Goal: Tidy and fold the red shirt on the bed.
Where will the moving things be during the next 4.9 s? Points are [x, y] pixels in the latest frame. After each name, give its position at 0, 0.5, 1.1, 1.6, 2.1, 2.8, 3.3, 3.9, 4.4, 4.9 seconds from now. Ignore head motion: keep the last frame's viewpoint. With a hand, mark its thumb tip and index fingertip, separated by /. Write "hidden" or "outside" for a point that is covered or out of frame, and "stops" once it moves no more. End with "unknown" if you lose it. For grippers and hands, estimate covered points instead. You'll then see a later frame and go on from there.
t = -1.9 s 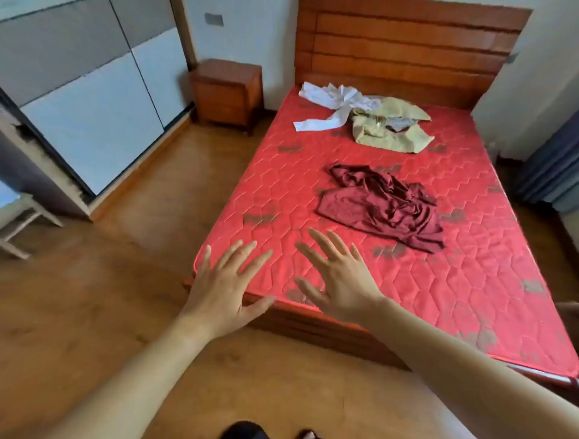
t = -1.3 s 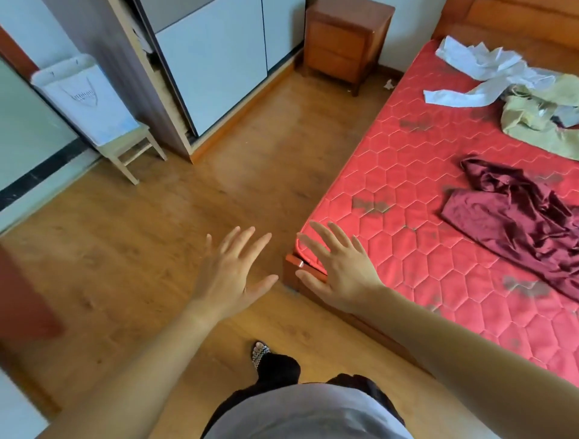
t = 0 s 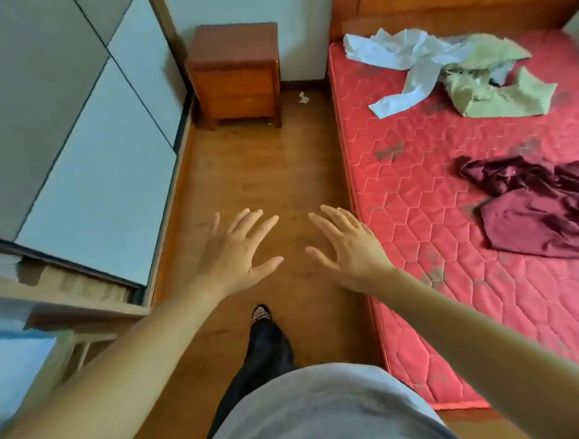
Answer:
dark red short-sleeved shirt: [534, 204] [534, 204] [534, 204] [534, 204] [534, 204] [488, 199] [466, 203] [459, 211] [444, 207] [448, 202]
left hand: [282, 253]/[274, 217] [364, 149]/[376, 132] [445, 147]/[458, 141] [437, 204]/[446, 199] [438, 206]/[449, 202] [436, 205]/[444, 202] [418, 205]/[427, 204] [428, 200]/[430, 199] [409, 198]/[414, 197] [406, 179]/[408, 180]
right hand: [307, 247]/[311, 212] [375, 152]/[397, 140] [451, 162]/[472, 165] [429, 216]/[443, 219] [477, 214]/[493, 214] [443, 229]/[447, 226] [422, 221]/[439, 222] [419, 227]/[432, 229] [409, 219]/[421, 217] [424, 207]/[426, 207]

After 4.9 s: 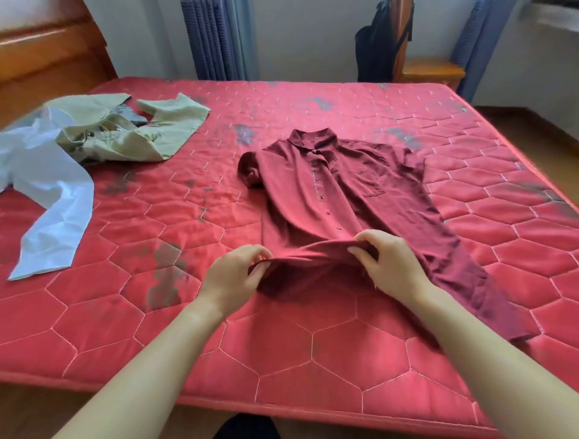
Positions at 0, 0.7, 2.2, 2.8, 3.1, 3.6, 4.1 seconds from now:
dark red short-sleeved shirt: [344, 210] [347, 223] [339, 231] stops
left hand: [266, 263]/[270, 260] [247, 287]/[259, 282] [297, 309]/[309, 296] [370, 289]/[363, 274] [363, 229]/[350, 221] [338, 162]/[328, 159] [326, 164]/[318, 153]
right hand: [351, 250]/[353, 247] [356, 292]/[345, 279] [383, 313]/[385, 302] [399, 288]/[400, 271] [385, 229]/[385, 216] [355, 164]/[356, 161] [337, 157]/[335, 152]

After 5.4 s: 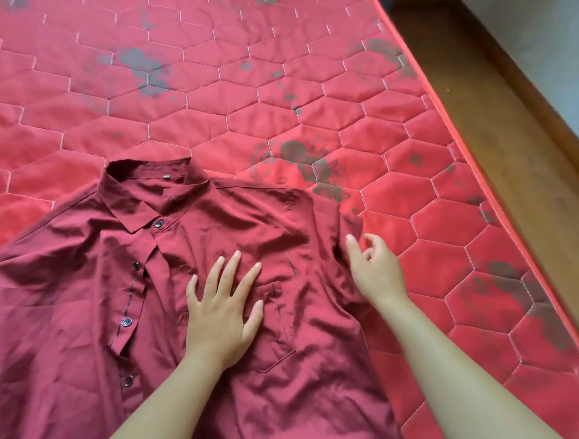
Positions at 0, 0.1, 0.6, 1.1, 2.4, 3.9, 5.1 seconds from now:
dark red short-sleeved shirt: [172, 330] [173, 326] [179, 319] [292, 321] [292, 321] [292, 321] [224, 351]
left hand: [259, 304]/[256, 270] [259, 304]/[255, 269] [292, 290]/[289, 260] [278, 338]/[275, 301] outside outside [27, 397]/[17, 343]
right hand: [345, 239]/[360, 237] [352, 236]/[354, 244] [386, 266]/[402, 241] [342, 314]/[341, 298] outside/[112, 399] [23, 382]/[39, 334] [122, 325]/[129, 337]

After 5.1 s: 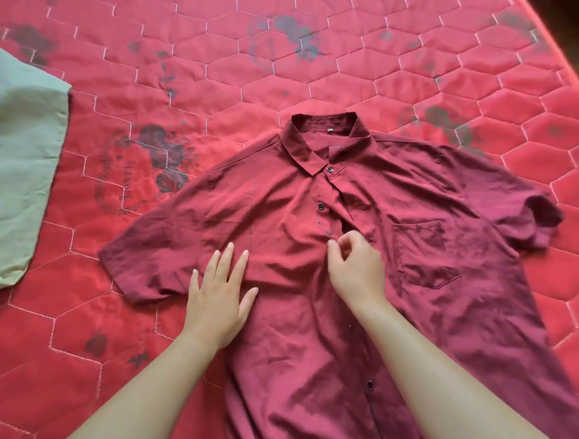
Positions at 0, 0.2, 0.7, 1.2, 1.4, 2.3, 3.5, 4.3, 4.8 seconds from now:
dark red short-sleeved shirt: [348, 290] [348, 291] [342, 294] [365, 308] [365, 308] [365, 308] [365, 308] [366, 343] [376, 357]
left hand: [255, 286]/[243, 247] [257, 292]/[246, 250] [341, 294]/[337, 253] [321, 308]/[316, 268] [266, 387]/[254, 345] outside outside outside outside
right hand: [331, 239]/[337, 249] [351, 244]/[353, 251] [375, 274]/[378, 275] [372, 296]/[379, 282] [338, 386]/[336, 356] outside outside outside outside

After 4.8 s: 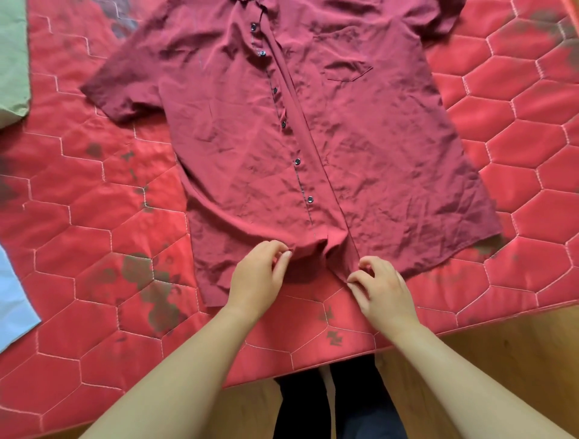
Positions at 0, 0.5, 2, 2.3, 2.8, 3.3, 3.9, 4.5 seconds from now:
dark red short-sleeved shirt: [303, 136] [305, 132] [299, 137] [299, 137] [299, 137] [300, 82] [272, 106] [269, 102]
left hand: [287, 254]/[286, 255] [284, 238]/[281, 241] [233, 256]/[210, 225] [306, 167]/[298, 141] [355, 72]/[342, 49] [355, 75]/[342, 52] [224, 89]/[218, 76] [254, 83]/[247, 82]
right hand: [351, 289]/[355, 284] [334, 280]/[336, 272] [287, 229]/[287, 200] [352, 148]/[352, 126] [428, 13]/[430, 1] [427, 1]/outside [247, 59]/[247, 53] [301, 79]/[294, 64]

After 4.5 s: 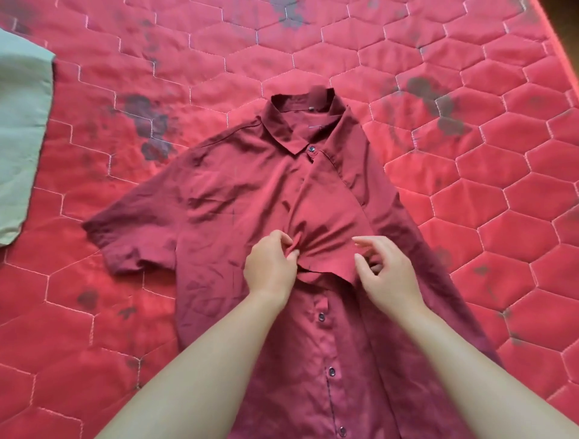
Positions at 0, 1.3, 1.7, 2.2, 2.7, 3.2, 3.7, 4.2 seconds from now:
dark red short-sleeved shirt: [312, 267] [235, 238] [227, 240] [229, 242] [231, 221] [236, 231] [254, 284] [259, 304]
left hand: [297, 246]/[289, 242] [108, 200]/[103, 198] [95, 199]/[83, 185] [215, 193]/[208, 165] [226, 176]/[219, 149] [226, 166]/[215, 140] [252, 338]/[252, 311] [362, 333]/[331, 338]
right hand: [356, 258]/[350, 241] [201, 198]/[212, 170] [204, 202]/[210, 173] [251, 176]/[256, 154] [278, 129]/[273, 106] [277, 218]/[283, 193] [349, 355]/[358, 351] [405, 373]/[408, 366]

